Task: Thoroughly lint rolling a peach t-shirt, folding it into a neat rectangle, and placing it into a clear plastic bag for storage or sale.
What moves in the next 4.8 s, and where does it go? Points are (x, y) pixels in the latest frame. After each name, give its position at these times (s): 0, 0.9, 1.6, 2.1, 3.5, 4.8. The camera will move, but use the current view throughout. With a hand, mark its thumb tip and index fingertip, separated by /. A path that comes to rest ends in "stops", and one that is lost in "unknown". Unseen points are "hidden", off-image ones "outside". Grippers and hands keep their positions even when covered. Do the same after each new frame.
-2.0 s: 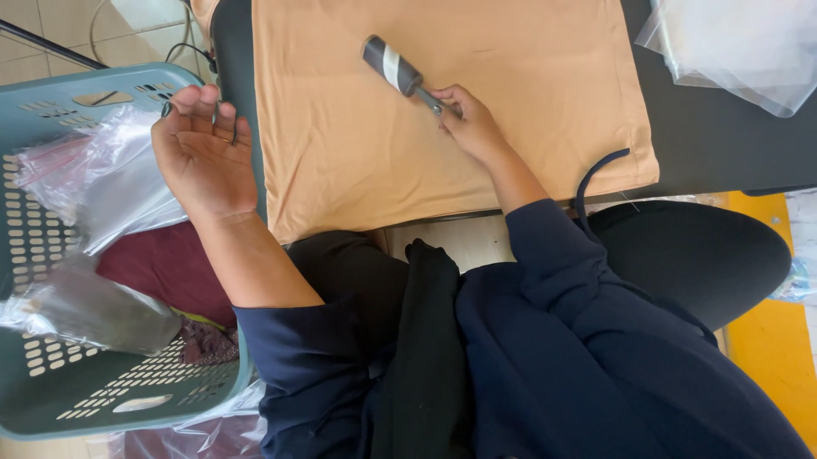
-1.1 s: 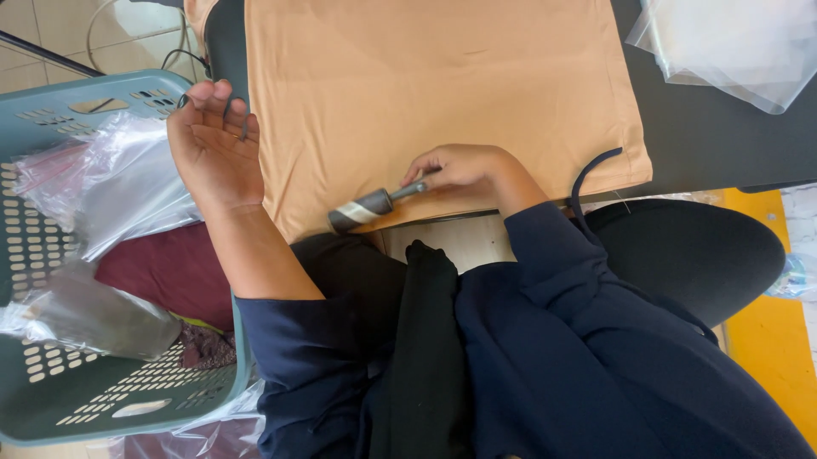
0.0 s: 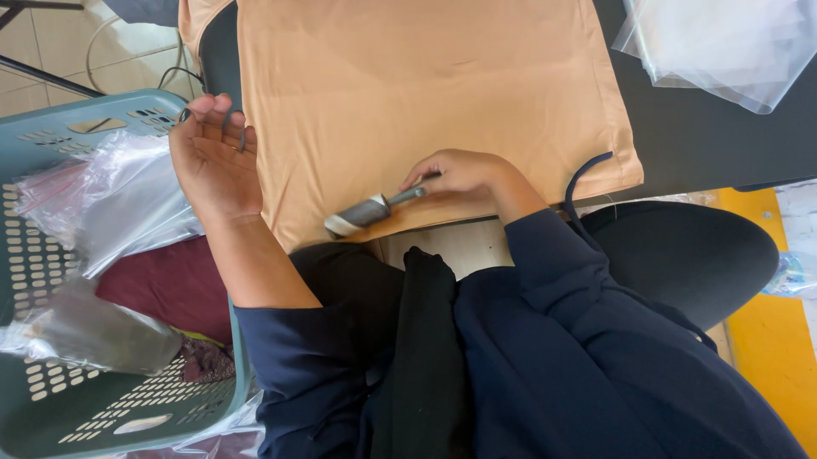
gray lint roller: (370, 210) (411, 129) (403, 221) (398, 199) (485, 70) (462, 146)
left hand: (189, 120)/(208, 106) (205, 121)/(222, 108) (213, 115)/(230, 104) (217, 113)/(233, 101) (223, 118)/(236, 107) (302, 101)/(312, 94)
right hand: (417, 190)/(402, 186) (458, 151)/(448, 138) (450, 202)/(439, 202) (453, 190)/(440, 186) (528, 102)/(515, 85) (520, 145)/(500, 143)

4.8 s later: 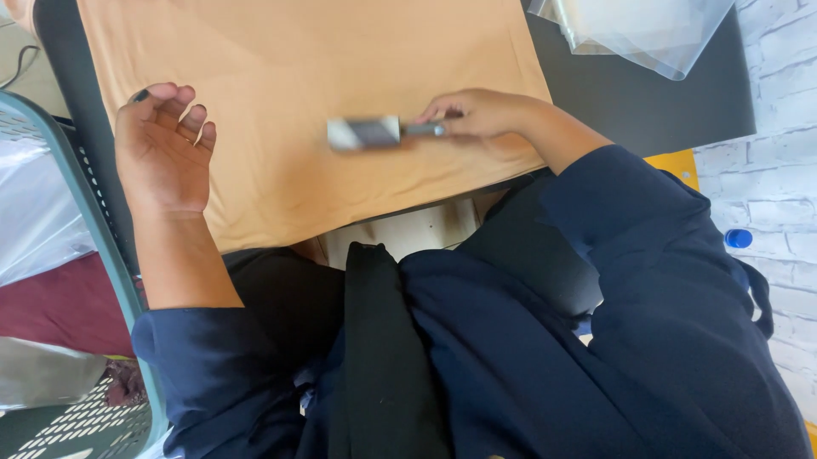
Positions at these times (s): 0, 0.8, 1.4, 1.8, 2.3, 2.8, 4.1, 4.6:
gray lint roller: (379, 131) (382, 148) (403, 98) (453, 190) (430, 143) (435, 94) (454, 181) (458, 180)
left hand: (151, 104)/(166, 93) (157, 98)/(175, 92) (164, 100)/(184, 92) (169, 97)/(191, 91) (180, 99)/(197, 93) (182, 99)/(195, 92) (190, 95)/(203, 93) (189, 96)/(204, 94)
right hand: (440, 128)/(420, 125) (449, 130)/(423, 133) (475, 98)/(447, 93) (501, 154)/(479, 163) (488, 130)/(467, 131) (495, 99)/(478, 98) (502, 147)/(482, 155) (511, 147)/(486, 152)

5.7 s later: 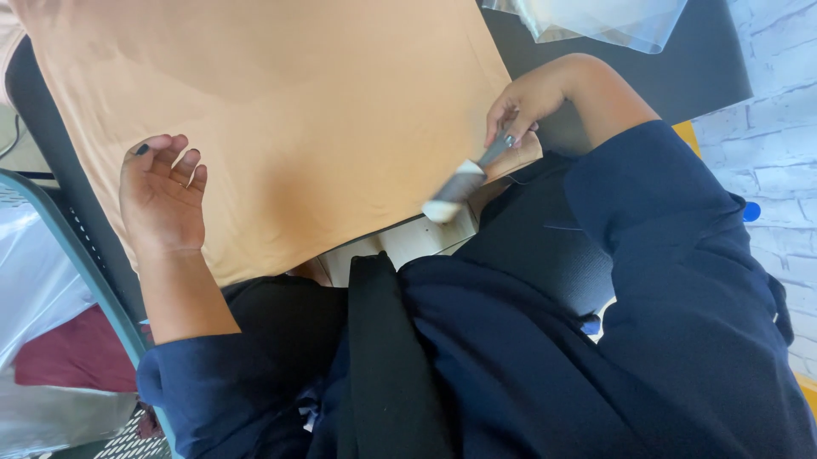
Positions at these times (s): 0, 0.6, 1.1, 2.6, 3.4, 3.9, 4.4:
gray lint roller: (463, 181) (449, 175) (431, 155) (485, 47) (500, 151) (519, 153) outside
peach shirt: (288, 117) (288, 117) (288, 117) (288, 117) (288, 117) (288, 117) (289, 99)
left hand: (147, 151)/(162, 147) (150, 152)/(163, 145) (149, 151)/(162, 145) (140, 153)/(154, 147) (131, 156)/(143, 151) (126, 161)/(138, 156) (187, 181)/(145, 194)
right hand: (512, 145)/(491, 150) (498, 139)/(481, 145) (492, 131)/(474, 131) (547, 59)/(531, 51) (551, 115)/(535, 119) (567, 112)/(551, 118) outside

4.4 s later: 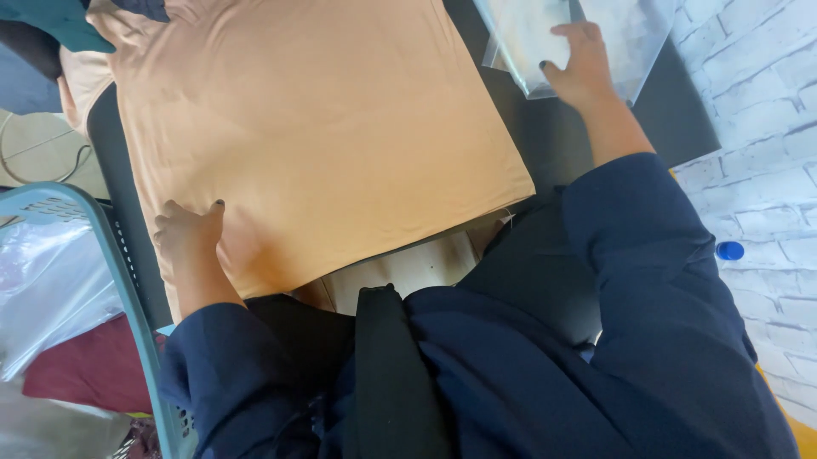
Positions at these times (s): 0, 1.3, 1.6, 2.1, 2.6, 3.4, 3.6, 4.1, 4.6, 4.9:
gray lint roller: (576, 10) outside stops
peach shirt: (313, 138) (329, 95) (332, 66) (340, 65) (356, 146) (355, 151) (347, 138) (349, 113) (362, 116) (381, 139)
left hand: (217, 202)/(178, 212) (377, 200)/(380, 182) (287, 180)/(271, 153) (251, 158)/(244, 164) (441, 267)/(439, 273) (144, 162)/(141, 173) (9, 212)/(9, 213) (282, 174)/(238, 149) (209, 208)/(214, 205) (204, 175)/(191, 173)
right hand: (547, 63)/(554, 31) (418, 145)/(406, 122) (556, 22)/outside (538, 51)/(547, 48) (469, 62)/(496, 18) (525, 49)/(517, 41) (623, 3)/outside (587, 17)/(595, 20) (645, 4)/(646, 3) outside

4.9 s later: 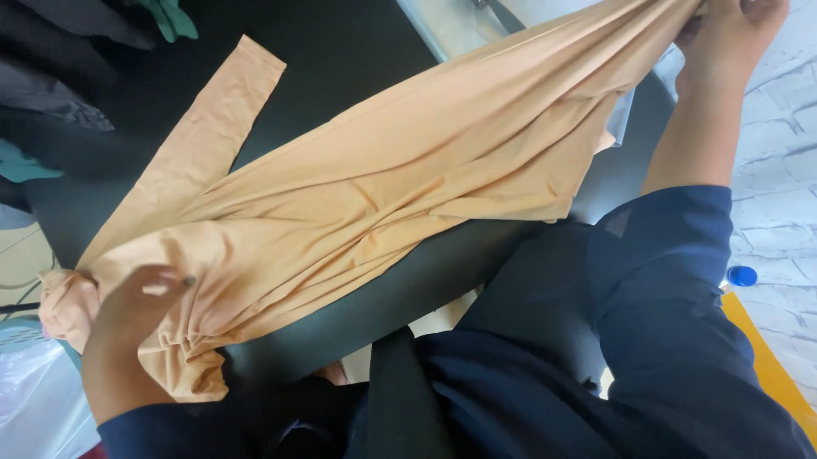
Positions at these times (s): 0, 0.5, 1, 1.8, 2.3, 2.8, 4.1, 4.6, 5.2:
peach shirt: (364, 198) (371, 199) (333, 143) (349, 185) (321, 194) (329, 198) (364, 228) (354, 205) (340, 179)
left hand: (184, 282)/(171, 277) (122, 229)/(124, 232) (102, 241)/(34, 233) (143, 397)/(127, 378) (125, 409)/(124, 368) (124, 403)/(128, 380) (120, 436)/(90, 436) outside (85, 324)/(40, 302)

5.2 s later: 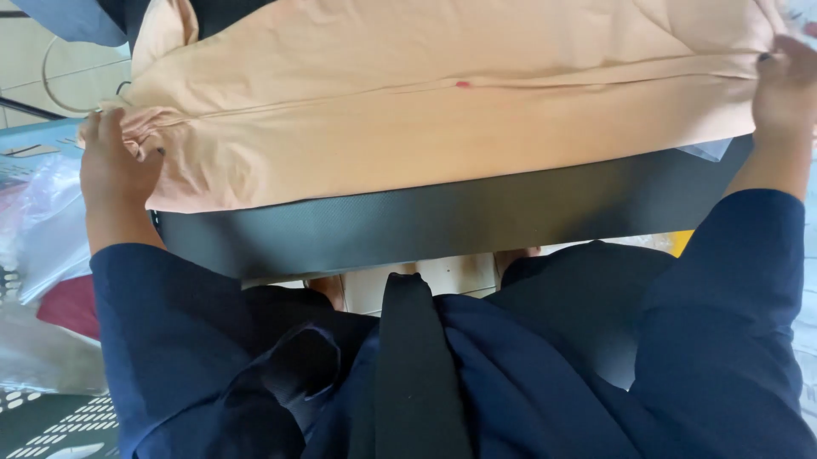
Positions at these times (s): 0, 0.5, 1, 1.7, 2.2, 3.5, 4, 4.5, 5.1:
peach shirt: (434, 96) (423, 96) (409, 100) (419, 103) (416, 110) (421, 145) (410, 150) (418, 147) (428, 140)
left hand: (150, 149)/(117, 113) (131, 204)/(134, 212) (128, 213)/(131, 214) (128, 188)/(118, 193) (48, 200)/(55, 219) (148, 277)/(138, 295) (146, 293)/(132, 298) (145, 255)/(126, 246) (183, 241)/(179, 238)
right hand: (768, 60)/(782, 47) (620, 157)/(628, 135) (620, 156)/(633, 136) (615, 163)/(619, 147) (674, 128)/(669, 126) (705, 144)/(705, 130) (442, 146)/(440, 124) (298, 83)/(293, 90) (472, 142)/(463, 117)

